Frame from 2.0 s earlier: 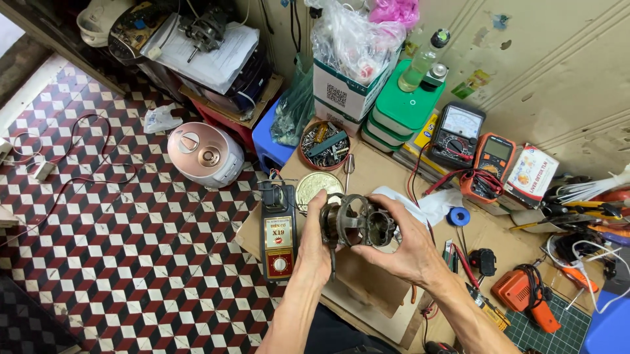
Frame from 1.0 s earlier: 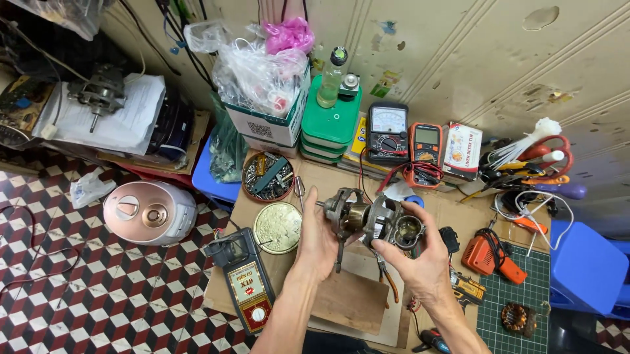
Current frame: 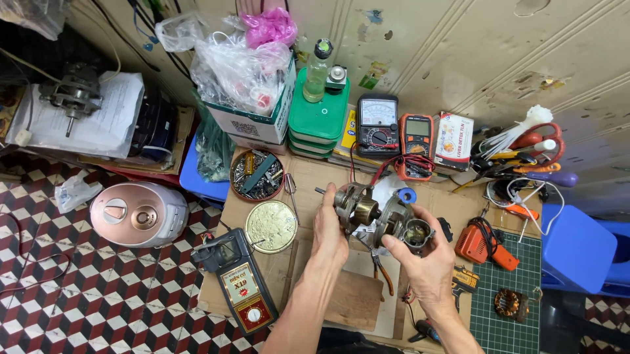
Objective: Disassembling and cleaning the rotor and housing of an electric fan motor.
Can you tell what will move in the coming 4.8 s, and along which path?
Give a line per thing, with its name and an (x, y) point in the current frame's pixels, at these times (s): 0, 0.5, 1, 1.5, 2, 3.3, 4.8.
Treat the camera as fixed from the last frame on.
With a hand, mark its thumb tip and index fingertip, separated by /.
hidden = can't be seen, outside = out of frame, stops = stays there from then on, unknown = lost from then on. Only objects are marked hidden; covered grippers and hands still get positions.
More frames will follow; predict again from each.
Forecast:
motor rotor with shaft and front end cover: (355, 206) (348, 207) (346, 210) (349, 210) (335, 193) (310, 183) (325, 188)
round metal rear motor housing: (393, 222) (379, 218) (380, 222) (385, 222) (436, 227) (475, 322) (334, 300)
small metal oscillation gearbox: (416, 234) (404, 232) (401, 237) (407, 238) (463, 254) (499, 344) (339, 309)
left hand: (330, 187)/(353, 186) (331, 187)/(353, 188) (336, 189)/(356, 192) (342, 189)/(362, 192) (322, 183)/(335, 181) (292, 173)/(306, 177) (302, 264)/(295, 245)
right hand: (384, 244)/(410, 209) (371, 248)/(413, 200) (373, 254)/(403, 201) (377, 251)/(415, 203) (415, 255)/(466, 212) (461, 330)/(502, 315) (331, 332)/(347, 280)

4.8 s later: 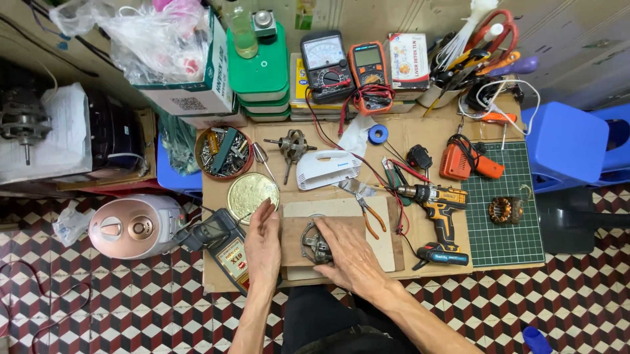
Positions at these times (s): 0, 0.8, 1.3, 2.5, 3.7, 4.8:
yellow and black cordless drill: (442, 205) (442, 205) (440, 201) (561, 221) (443, 242) (404, 245)
left hand: (274, 215)/(267, 200) (286, 247)/(282, 214) (338, 277)/(293, 215) (346, 252)/(302, 231) (339, 255)/(306, 226) (335, 260)/(301, 226)
right hand: (319, 270)/(320, 217) (409, 204)/(407, 199) (444, 232)/(450, 227) (576, 254)/(539, 223) (420, 271)/(418, 247) (378, 283)/(386, 261)

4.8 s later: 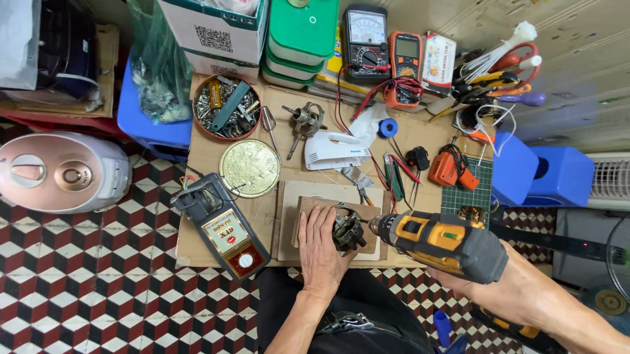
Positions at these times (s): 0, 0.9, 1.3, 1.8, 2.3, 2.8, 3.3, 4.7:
yellow and black cordless drill: (445, 246) (452, 253) (453, 245) (455, 240) (481, 258) (490, 263) (497, 310) (428, 275)
left hand: (355, 249)/(333, 210) (354, 251)/(333, 210) (354, 251)/(333, 211) (355, 251)/(335, 211) (359, 250)/(338, 210) (343, 249)/(346, 228) (268, 172)/(271, 176) (341, 251)/(329, 240)
right hand: (430, 280)/(432, 259) (427, 281)/(424, 258) (432, 275)/(431, 250) (433, 274)/(438, 257) (458, 286)/(461, 274) (457, 298)/(450, 278) (440, 320)/(444, 298) (439, 311)/(417, 267)

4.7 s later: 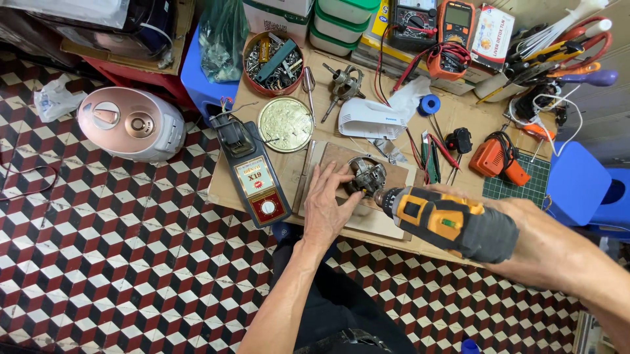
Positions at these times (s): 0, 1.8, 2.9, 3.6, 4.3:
round metal rear motor housing: (365, 175) (373, 178) (367, 171) (364, 173) (353, 179)
yellow and black cordless drill: (448, 222) (459, 219) (442, 186) (542, 229) (481, 212)
left hand: (359, 194)/(349, 180) (368, 196)/(361, 146) (367, 198)/(354, 182) (363, 196)/(356, 188) (285, 131)/(284, 135)
right hand: (454, 252)/(437, 209) (607, 238)/(590, 201) (432, 229)/(426, 194) (500, 259)/(497, 233) (475, 208)/(471, 200)

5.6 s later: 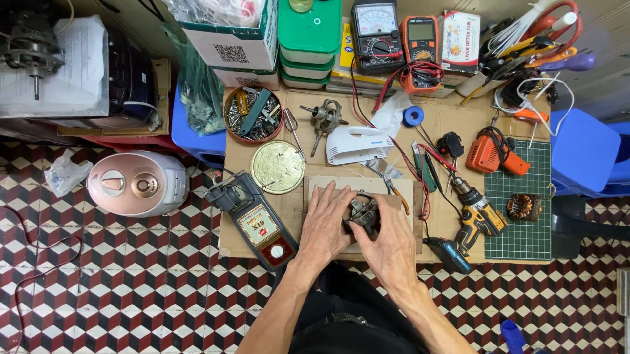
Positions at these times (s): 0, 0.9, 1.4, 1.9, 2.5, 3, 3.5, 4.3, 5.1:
small metal oscillation gearbox: (364, 218) (413, 224) (402, 223) (385, 235) (376, 233) (372, 226) (371, 223) (339, 202) (225, 267)
left hand: (351, 230)/(353, 190) (363, 238)/(355, 187) (374, 246)/(350, 188) (395, 290)/(380, 222) (381, 283)/(375, 228) (385, 277)/(369, 221) (386, 275)/(368, 220) (332, 235)/(360, 236) (211, 331)/(191, 318)
right hand: (354, 227)/(377, 193) (458, 231)/(412, 208) (455, 239)/(416, 204) (403, 284)/(415, 204) (397, 286)/(406, 207) (395, 276)/(399, 209) (396, 274)/(400, 208) (428, 248)/(423, 202) (267, 287)/(258, 252)

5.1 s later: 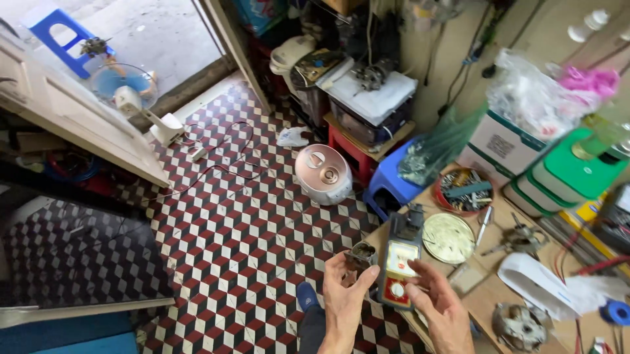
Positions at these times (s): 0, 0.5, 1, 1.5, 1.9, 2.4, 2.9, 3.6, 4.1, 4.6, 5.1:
small metal oscillation gearbox: (360, 258) (225, 193) (177, 130) (138, 49) (133, 30) outside outside outside outside outside outside
left hand: (375, 268)/(351, 254) (227, 196)/(220, 196) (166, 127)/(179, 138) (144, 50)/(129, 51) (124, 24)/(133, 37) outside/(122, 6) outside outside outside outside outside/(180, 2)
right hand: (412, 288)/(418, 263) (261, 214)/(270, 205) (209, 152)/(216, 152) (174, 58)/(182, 62) (142, 26)/(153, 33) outside outside outside outside outside outside

